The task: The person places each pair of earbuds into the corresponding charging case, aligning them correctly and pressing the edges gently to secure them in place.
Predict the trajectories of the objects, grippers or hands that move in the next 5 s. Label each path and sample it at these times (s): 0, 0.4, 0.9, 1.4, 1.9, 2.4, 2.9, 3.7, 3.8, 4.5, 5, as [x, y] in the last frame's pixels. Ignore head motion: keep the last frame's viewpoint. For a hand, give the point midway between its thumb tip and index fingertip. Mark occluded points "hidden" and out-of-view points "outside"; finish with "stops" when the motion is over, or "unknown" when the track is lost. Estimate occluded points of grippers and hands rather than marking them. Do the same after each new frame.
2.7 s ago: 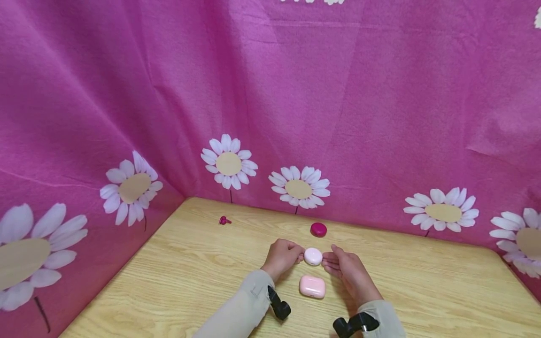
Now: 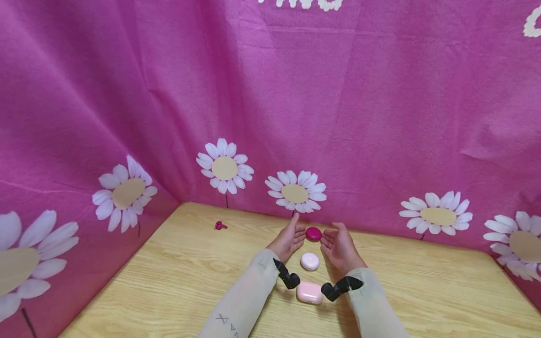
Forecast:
magenta earbud case: [314, 234] [314, 234] [315, 234] [318, 227] [323, 216] [324, 212] stops
left hand: [306, 218] [302, 220] [302, 221] [303, 215] [306, 207] [309, 203] [316, 206] stops
right hand: [330, 226] [331, 227] [333, 227] [330, 221] [332, 211] [335, 207] [335, 207] [332, 207] [331, 207] stops

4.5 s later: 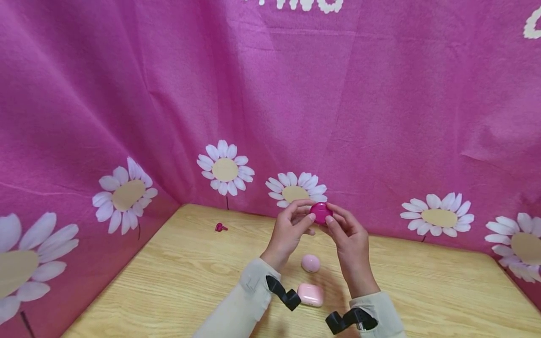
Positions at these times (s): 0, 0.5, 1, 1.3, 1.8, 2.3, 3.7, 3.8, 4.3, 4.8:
left hand: [317, 207] [319, 208] [318, 207] [317, 207] [317, 207] [316, 207] [316, 208] [315, 208] [279, 199] [237, 206]

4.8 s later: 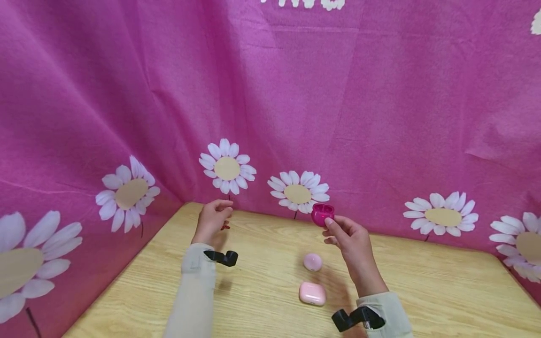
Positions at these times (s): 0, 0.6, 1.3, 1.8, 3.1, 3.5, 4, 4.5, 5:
magenta earbud: hidden hidden hidden hidden [221, 231] [218, 222] [228, 209] [250, 194] [282, 199]
left hand: [239, 205] [229, 219] [233, 225] [229, 226] [226, 226] [224, 220] [232, 205] [257, 194] [288, 199]

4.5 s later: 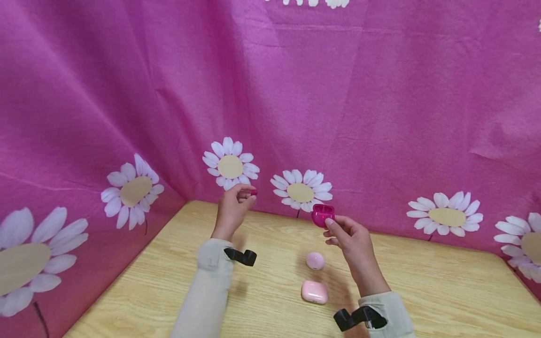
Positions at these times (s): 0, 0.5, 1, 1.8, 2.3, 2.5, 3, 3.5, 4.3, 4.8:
magenta earbud case: [323, 216] [322, 216] [320, 216] [313, 220] stops
magenta earbud: [253, 192] [285, 198] [298, 203] [311, 213] [315, 214] stops
left hand: [260, 193] [291, 197] [302, 203] [311, 208] [315, 210] [315, 210] stops
right hand: [327, 217] [326, 217] [324, 218] [318, 220] [317, 221] unknown

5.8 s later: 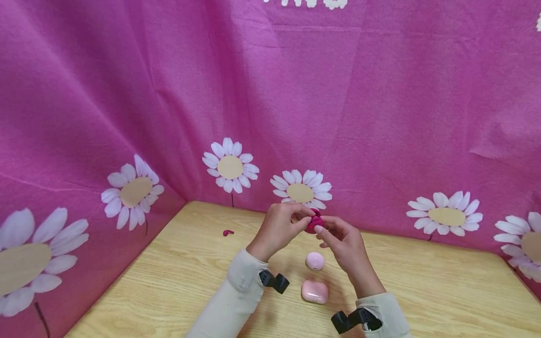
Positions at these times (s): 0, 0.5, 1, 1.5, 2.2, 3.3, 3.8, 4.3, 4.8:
magenta earbud case: [314, 223] [316, 222] [317, 219] [320, 217] stops
magenta earbud: [315, 217] [318, 217] [321, 216] [325, 215] stops
left hand: [315, 215] [315, 213] [310, 210] [297, 207] [257, 219] [238, 236] stops
right hand: [317, 221] [319, 220] [322, 219] [326, 218] stops

